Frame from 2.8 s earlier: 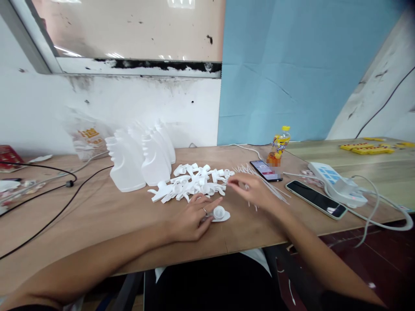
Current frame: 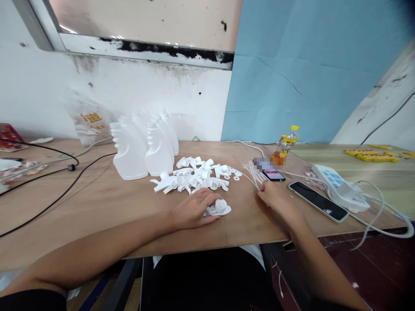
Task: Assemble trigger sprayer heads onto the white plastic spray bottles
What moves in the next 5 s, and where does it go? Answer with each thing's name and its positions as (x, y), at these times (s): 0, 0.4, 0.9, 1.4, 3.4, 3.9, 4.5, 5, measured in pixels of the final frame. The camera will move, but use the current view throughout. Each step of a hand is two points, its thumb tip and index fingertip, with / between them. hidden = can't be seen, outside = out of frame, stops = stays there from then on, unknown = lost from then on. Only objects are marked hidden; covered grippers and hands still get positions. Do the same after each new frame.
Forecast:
white trigger sprayer head: (219, 208) (220, 209) (220, 209) (220, 209) (221, 210) (221, 209) (216, 203) (243, 193)
thin translucent dip tube: (257, 182) (266, 161) (246, 179) (253, 199) (224, 180) (226, 179) (199, 160) (230, 153)
left hand: (223, 218)/(227, 204) (226, 220)/(229, 203) (225, 217)/(227, 206) (224, 217)/(228, 206) (226, 217)/(225, 206) (225, 217)/(225, 206) (221, 206)/(218, 197) (182, 157)/(182, 147)
right hand: (268, 194)/(265, 196) (259, 184)/(255, 180) (234, 194)/(237, 199) (232, 200)/(231, 204) unknown

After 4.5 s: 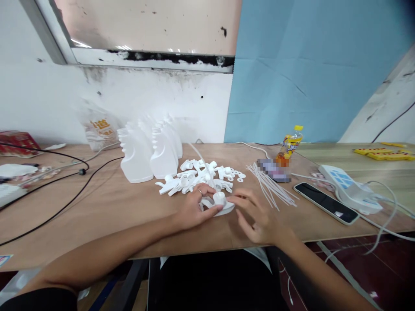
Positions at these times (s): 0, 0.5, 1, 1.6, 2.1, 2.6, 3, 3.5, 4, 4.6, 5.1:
white trigger sprayer head: (220, 204) (249, 195) (249, 195) (309, 184) (314, 176) (251, 184) (251, 189) (250, 188) (247, 187) (248, 189) (243, 197)
white plastic spray bottle: (163, 157) (163, 157) (161, 159) (181, 162) (186, 171) (195, 188) (195, 192) (196, 190) (196, 191) (195, 192) (190, 202)
thin translucent dip tube: (202, 162) (233, 154) (222, 166) (246, 172) (250, 175) hidden hidden hidden hidden hidden hidden
left hand: (225, 207)/(222, 198) (186, 160)/(186, 149) (171, 157)/(161, 143) (188, 169)/(194, 154) (192, 180)/(199, 163) (212, 204)/(217, 183) (213, 207)/(219, 184) (216, 208)/(218, 185) (214, 207)/(216, 185) (216, 217)/(223, 181) (215, 213)/(223, 190)
right hand: (244, 212)/(231, 204) (247, 197)/(245, 184) (246, 197)/(247, 185) (313, 184)/(304, 181) (317, 174)/(305, 174) (244, 191)/(245, 179) (240, 197)/(244, 181) (238, 197)/(245, 181) (235, 199)/(236, 185) (233, 199)/(231, 191) (228, 208)/(225, 196)

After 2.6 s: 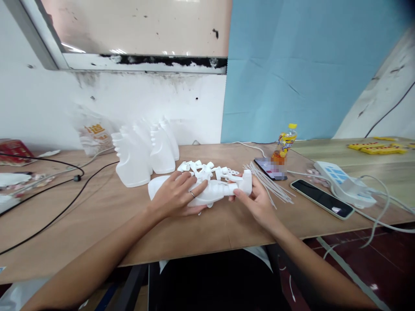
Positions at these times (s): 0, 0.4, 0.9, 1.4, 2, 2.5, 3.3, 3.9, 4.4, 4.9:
white trigger sprayer head: (244, 185) (244, 189) (244, 188) (241, 189) (244, 190) (239, 198) (281, 169) (350, 121) (246, 116) (239, 113)
white plastic spray bottle: (189, 191) (190, 194) (191, 193) (190, 194) (189, 195) (184, 206) (214, 200) (263, 155) (238, 145) (233, 138)
left hand: (209, 206)/(213, 184) (210, 209)/(215, 186) (213, 210)/(214, 186) (211, 209)/(213, 186) (214, 218)/(219, 182) (213, 215)/(220, 191) (204, 220)/(212, 191) (235, 249)/(253, 226) unknown
right hand: (240, 191)/(241, 179) (236, 197)/(239, 182) (235, 198)/(241, 181) (231, 199)/(233, 185) (229, 200)/(227, 192) (225, 209)/(222, 197) (265, 188)/(260, 183) (244, 175)/(262, 154) (242, 152)/(244, 145) (237, 146)/(241, 140)

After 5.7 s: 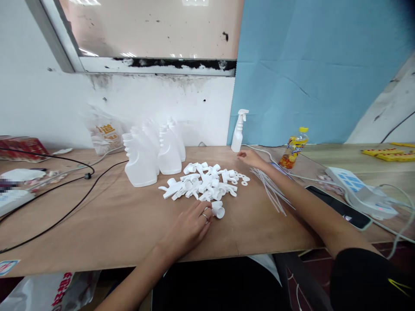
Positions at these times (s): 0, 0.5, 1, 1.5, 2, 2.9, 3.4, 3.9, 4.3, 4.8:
white trigger sprayer head: (217, 210) (220, 215) (223, 218) stops
thin translucent dip tube: hidden hidden hidden hidden hidden (264, 184) (266, 162) (237, 166) (235, 170) (228, 173)
small white ring gasket: (244, 183) (244, 190) (228, 209) (226, 211) hidden hidden hidden hidden hidden hidden
left hand: (214, 220)/(216, 222) (216, 220)/(222, 213) (223, 227)/(225, 214) (224, 228)/(229, 215) (225, 227)/(230, 218) (223, 227)/(229, 209) (223, 228)/(226, 210) (223, 229)/(228, 209) (223, 228)/(227, 210) (222, 228)/(225, 213)
right hand: (244, 159)/(241, 158) (251, 195)/(249, 199) (238, 211)/(233, 210) (235, 229)/(229, 215) (235, 229)/(230, 220) (275, 196)/(277, 202) (250, 194)/(245, 192) (234, 204)/(232, 206) (234, 209)/(231, 212) (229, 211)/(233, 217)

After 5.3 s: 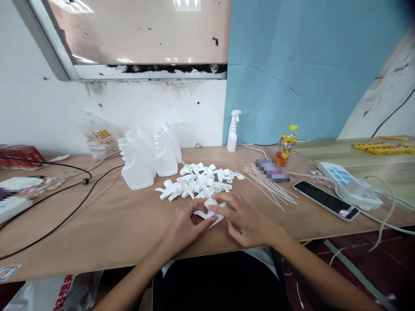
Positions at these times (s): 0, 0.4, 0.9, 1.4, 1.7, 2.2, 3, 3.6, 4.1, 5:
white trigger sprayer head: (211, 210) (258, 182) (281, 174) (304, 169) (297, 169) (245, 188) (243, 191) (241, 191) (243, 189) (234, 205)
white plastic spray bottle: (137, 168) (137, 168) (139, 161) (167, 186) (170, 188) (200, 205) (199, 207) (198, 207) (198, 206) (175, 219)
thin translucent dip tube: (192, 175) (209, 162) (234, 178) (243, 169) (241, 174) hidden hidden hidden hidden hidden
left hand: (220, 221)/(216, 205) (151, 164)/(134, 153) (155, 175)/(132, 159) (169, 201)/(171, 180) (169, 203)/(174, 182) (188, 223)/(206, 200) (188, 224)/(205, 203) (187, 224)/(205, 203) (193, 222)/(205, 204) (219, 217)/(221, 202)
right hand: (233, 221)/(214, 209) (255, 193)/(257, 177) (279, 181)/(275, 175) (305, 177)/(302, 170) (300, 176)/(296, 172) (245, 196)/(240, 189) (237, 199)/(240, 186) (235, 205)/(236, 187) (234, 202)/(238, 198) (224, 222)/(225, 207)

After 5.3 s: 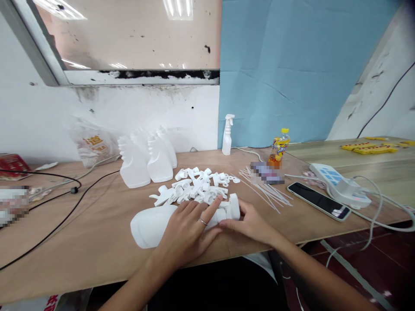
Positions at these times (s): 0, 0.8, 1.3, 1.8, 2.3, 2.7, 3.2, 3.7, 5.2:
white trigger sprayer head: (232, 207) hidden (234, 120) (227, 121) stops
white plastic spray bottle: (171, 225) (210, 197) (225, 150) (223, 146) (225, 144) stops
white trigger sprayer head: hidden hidden (200, 202) (199, 202) (198, 203) (198, 203) (213, 212) (216, 220) (216, 223)
left hand: (222, 226)/(225, 197) (210, 220)/(210, 212) (202, 212)/(203, 197) (202, 215)/(201, 204) (204, 214)/(206, 201) (193, 211)/(197, 211) (205, 221)/(204, 226) (205, 229)/(207, 223) (213, 231)/(224, 219)
right hand: (227, 222)/(226, 207) (230, 212)/(225, 193) (230, 158)/(234, 149) (225, 152)/(232, 146) (224, 149)/(231, 143) (228, 155)/(228, 152) (240, 183)/(238, 182) (240, 192)/(233, 189) (225, 229)/(221, 222)

